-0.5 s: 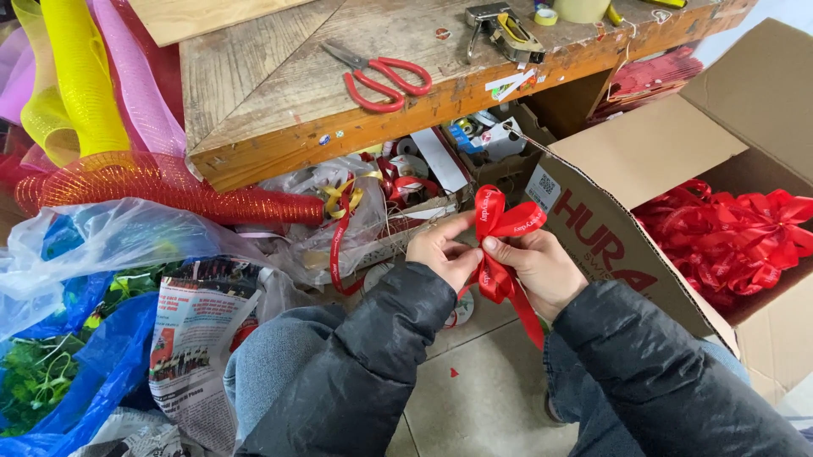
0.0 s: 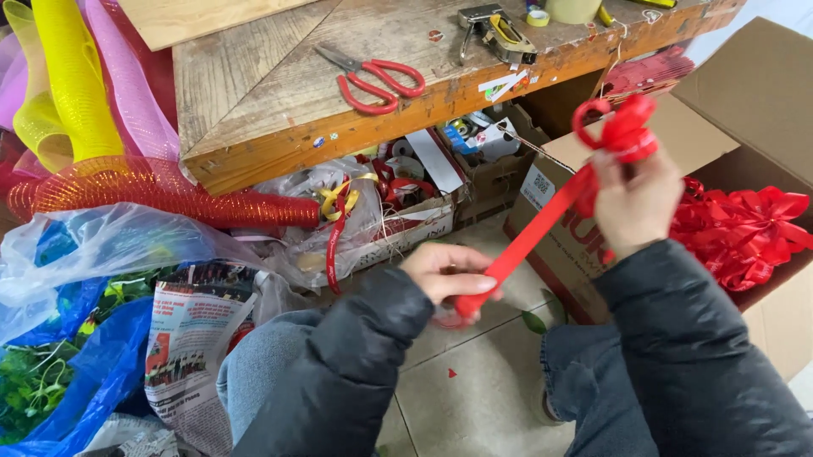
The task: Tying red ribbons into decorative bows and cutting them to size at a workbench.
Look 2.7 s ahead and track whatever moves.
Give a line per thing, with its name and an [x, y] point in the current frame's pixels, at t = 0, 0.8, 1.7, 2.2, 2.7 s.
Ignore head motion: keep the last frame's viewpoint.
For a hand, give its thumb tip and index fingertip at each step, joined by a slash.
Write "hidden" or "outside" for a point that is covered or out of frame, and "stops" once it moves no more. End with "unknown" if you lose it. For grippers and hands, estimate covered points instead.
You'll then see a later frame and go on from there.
red ribbon bow: [619, 142] [493, 286] [501, 231] [509, 222] [508, 220]
left hand: [487, 285]/[502, 270] [466, 223]/[448, 234] [453, 198]/[451, 188] [468, 227]/[455, 202] [472, 230]/[464, 194]
right hand: [602, 155]/[603, 139] [485, 311]/[476, 314] [495, 246]/[488, 253] [497, 220]/[497, 200] [497, 216]/[495, 197]

